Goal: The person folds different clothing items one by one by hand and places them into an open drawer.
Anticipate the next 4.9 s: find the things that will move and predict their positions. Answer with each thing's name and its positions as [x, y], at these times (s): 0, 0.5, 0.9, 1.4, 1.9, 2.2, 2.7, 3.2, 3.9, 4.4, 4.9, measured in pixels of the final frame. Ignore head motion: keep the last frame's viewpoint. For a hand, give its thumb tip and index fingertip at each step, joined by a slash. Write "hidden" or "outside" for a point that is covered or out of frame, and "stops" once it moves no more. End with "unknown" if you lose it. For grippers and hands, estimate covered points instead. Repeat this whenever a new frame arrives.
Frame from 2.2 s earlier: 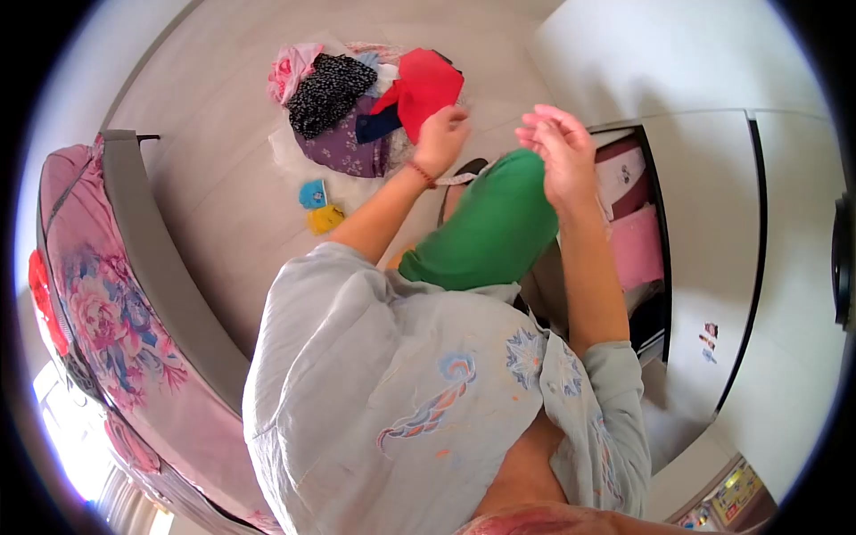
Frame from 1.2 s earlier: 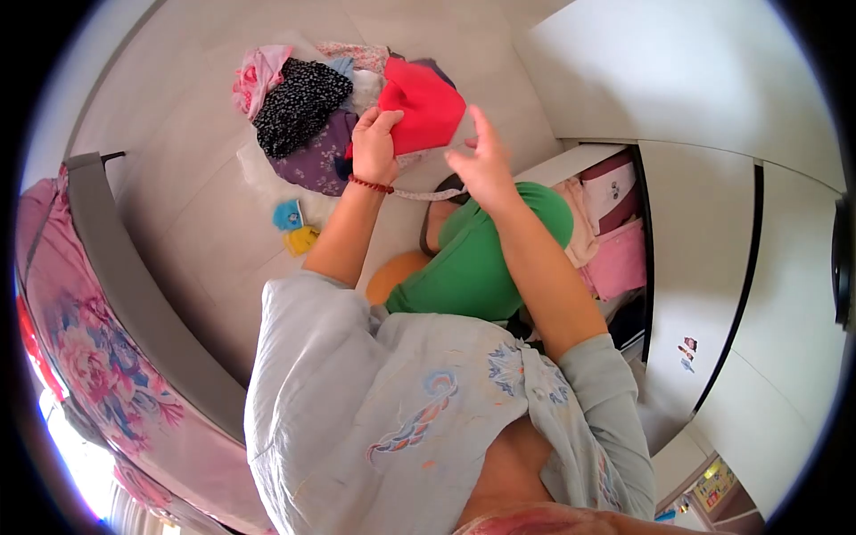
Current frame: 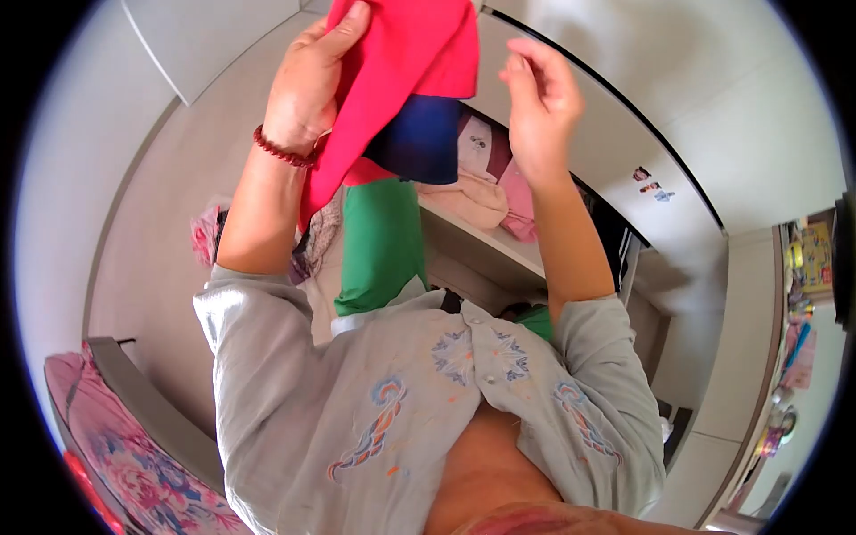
red garment with navy lining: [401, 83] [598, 134] [616, 199] [607, 194] [573, 214] [562, 236] [550, 209] [588, 236] [590, 256] [627, 233] [599, 216]
left hand: [356, 8]/[380, 8] [599, 138]/[604, 122] [547, 123]/[576, 128] [569, 107]/[575, 106] [583, 143]/[588, 156] [581, 157]/[578, 176] [584, 161]/[592, 160] [628, 199]/[628, 200] [548, 228]/[558, 225] [586, 193]/[608, 205] [611, 180]/[633, 182]
right hand: [507, 58]/[502, 50] [641, 136]/[615, 109] [688, 217]/[681, 189] [660, 214]/[644, 185] [568, 247]/[567, 226] [543, 266]/[545, 248] [529, 292]/[526, 278] [611, 206]/[624, 178] [638, 210]/[635, 222] [672, 220]/[666, 227] [642, 167]/[629, 171]

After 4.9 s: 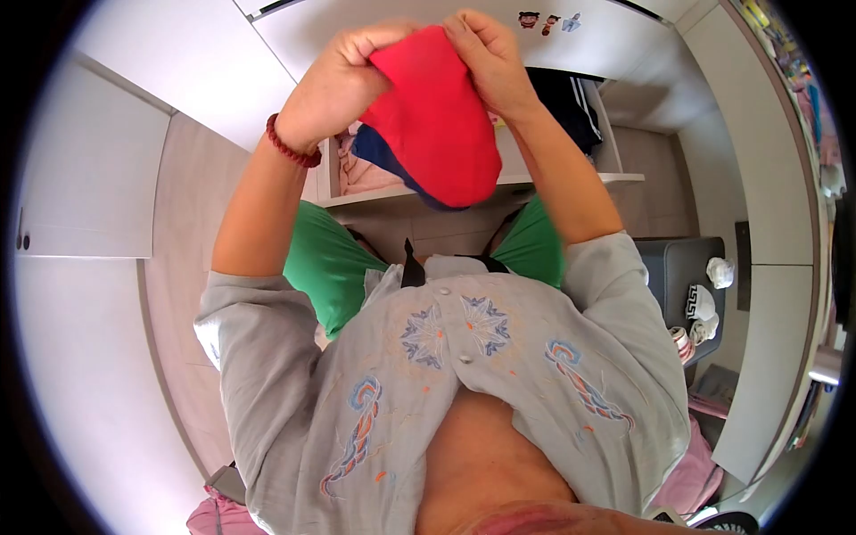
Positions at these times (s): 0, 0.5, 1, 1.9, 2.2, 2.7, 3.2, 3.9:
red garment with navy lining: [433, 120] [422, 124] [403, 109] [384, 107] [372, 113] [399, 152] [399, 155] [425, 168]
left hand: [407, 77]/[434, 55] [354, 36]/[381, 9] [383, 66]/[383, 51] [356, 29]/[361, 5] [342, 29]/[352, 11] [295, 126]/[361, 115] [342, 131]/[360, 133] [402, 175]/[389, 125]
right hand: [447, 26]/[442, 42] [432, 18]/[425, 37] [417, 38]/[420, 42] [417, 147]/[401, 123] [422, 124]/[404, 117] [429, 113]/[411, 109] [430, 148]/[417, 131] [419, 156]/[425, 146]

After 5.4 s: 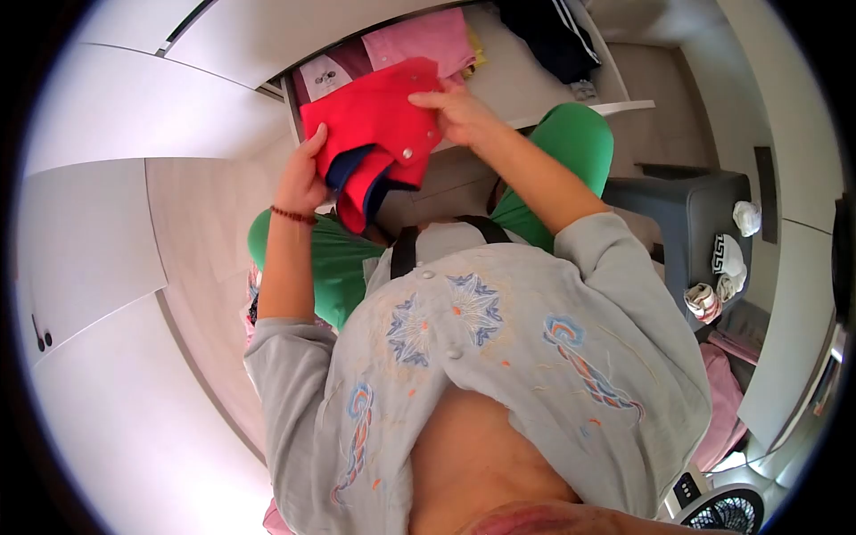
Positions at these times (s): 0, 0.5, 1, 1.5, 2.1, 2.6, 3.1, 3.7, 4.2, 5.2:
red garment with navy lining: [374, 131] [471, 55] [491, 100] [498, 87] [536, 86] [539, 88] [529, 85] [516, 94] stops
black floral-print pants: [263, 323] [263, 323] [263, 323] [263, 323] [263, 323] [263, 323] [263, 323] [263, 323] [263, 323] [220, 411]
left hand: [327, 121]/[346, 118] [439, 44]/[445, 44] [470, 107]/[469, 107] [480, 105]/[465, 81] [502, 114]/[519, 94] [503, 121]/[520, 112] [491, 131]/[502, 125] [396, 135]/[396, 118] [271, 300]/[248, 305] [189, 408]/[180, 407]
right hand: [411, 94]/[407, 74] [502, 40]/[510, 26] [514, 93]/[525, 80] [525, 95]/[538, 72] [530, 123]/[534, 113] [538, 123]/[532, 119] [524, 124]/[531, 125] [384, 109]/[384, 116] [224, 260]/[223, 264] [261, 312]/[251, 290]

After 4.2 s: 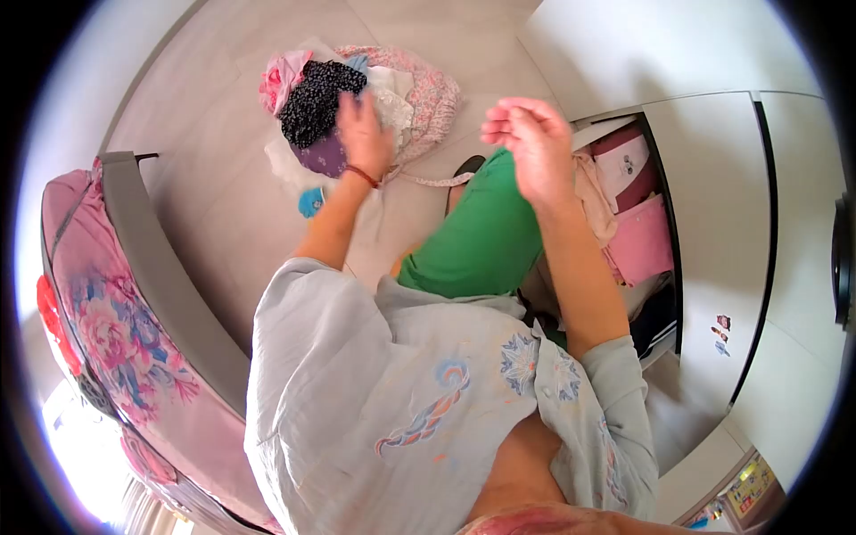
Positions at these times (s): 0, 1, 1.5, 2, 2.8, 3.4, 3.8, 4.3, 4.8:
black floral-print pants: [317, 100] [288, 169] [455, 218] [590, 268] [605, 291] [822, 363] hidden [794, 366] [767, 353]
left hand: [386, 123]/[376, 90] [216, 99]/[209, 74] unknown
right hand: [516, 110]/[505, 105] [421, 163]/[436, 125] unknown

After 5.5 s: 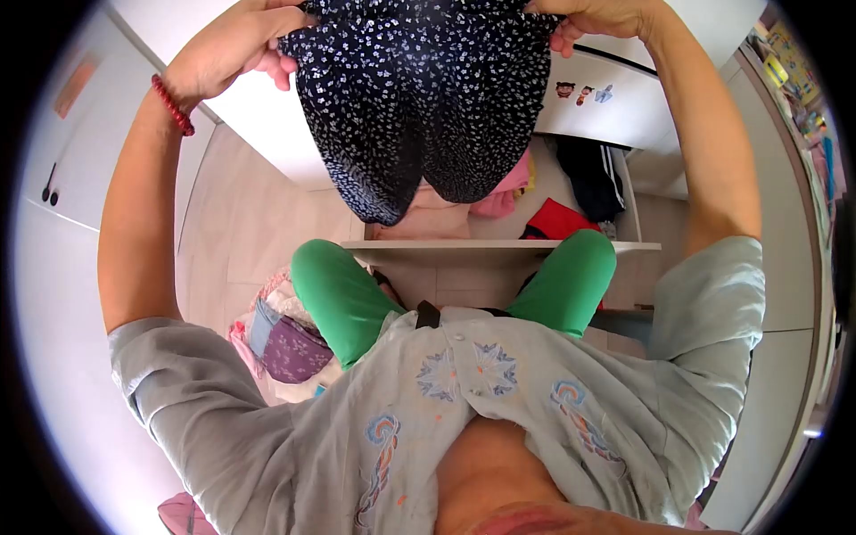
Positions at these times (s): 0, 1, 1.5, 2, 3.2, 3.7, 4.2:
black floral-print pants: [421, 94] [440, 108] [464, 134] [450, 123] [465, 123] [441, 129] [446, 129]
left hand: [316, 10]/[326, 14] [362, 32]/[365, 34] outside outside [390, 141]/[440, 140] [347, 120]/[361, 117] [362, 135]/[363, 130]
right hand: [531, 15]/[513, 23] [512, 24]/[502, 24] [458, 9]/outside outside outside [547, 15]/[529, 6] [529, 19]/[508, 8]

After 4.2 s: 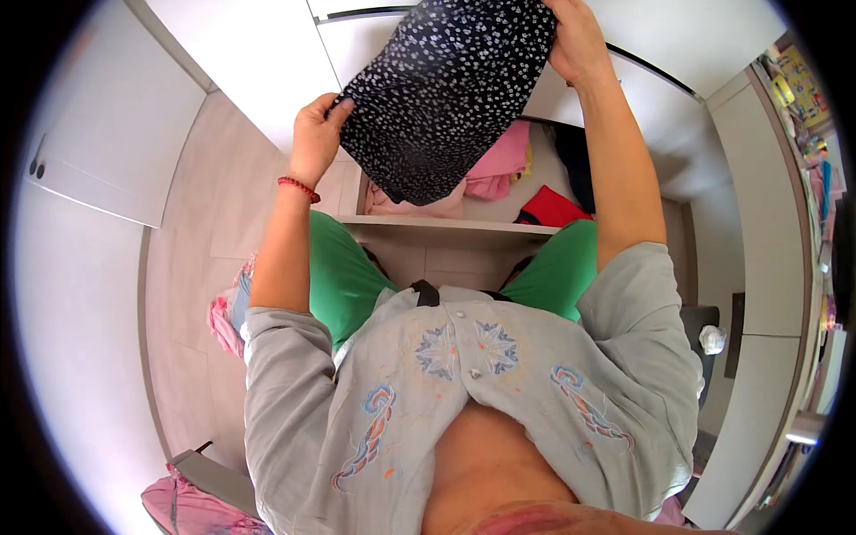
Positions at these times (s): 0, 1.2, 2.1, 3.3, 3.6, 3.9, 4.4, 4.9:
black floral-print pants: [444, 99] [462, 215] [491, 204] [505, 171] [513, 193] [532, 204] [561, 164] [605, 163]
left hand: [351, 104]/[352, 99] [407, 185]/[427, 180] [440, 188]/[430, 139] [430, 129]/[431, 115] [486, 172]/[480, 143] [522, 170]/[518, 162] [596, 137]/[593, 136] [610, 118]/[603, 115]
right hand: outside [529, 170]/[500, 179] [541, 168]/[541, 143] [562, 127]/[554, 119] [536, 144]/[529, 128] [550, 167]/[550, 149] [553, 202]/[553, 181] [631, 180]/[627, 184]

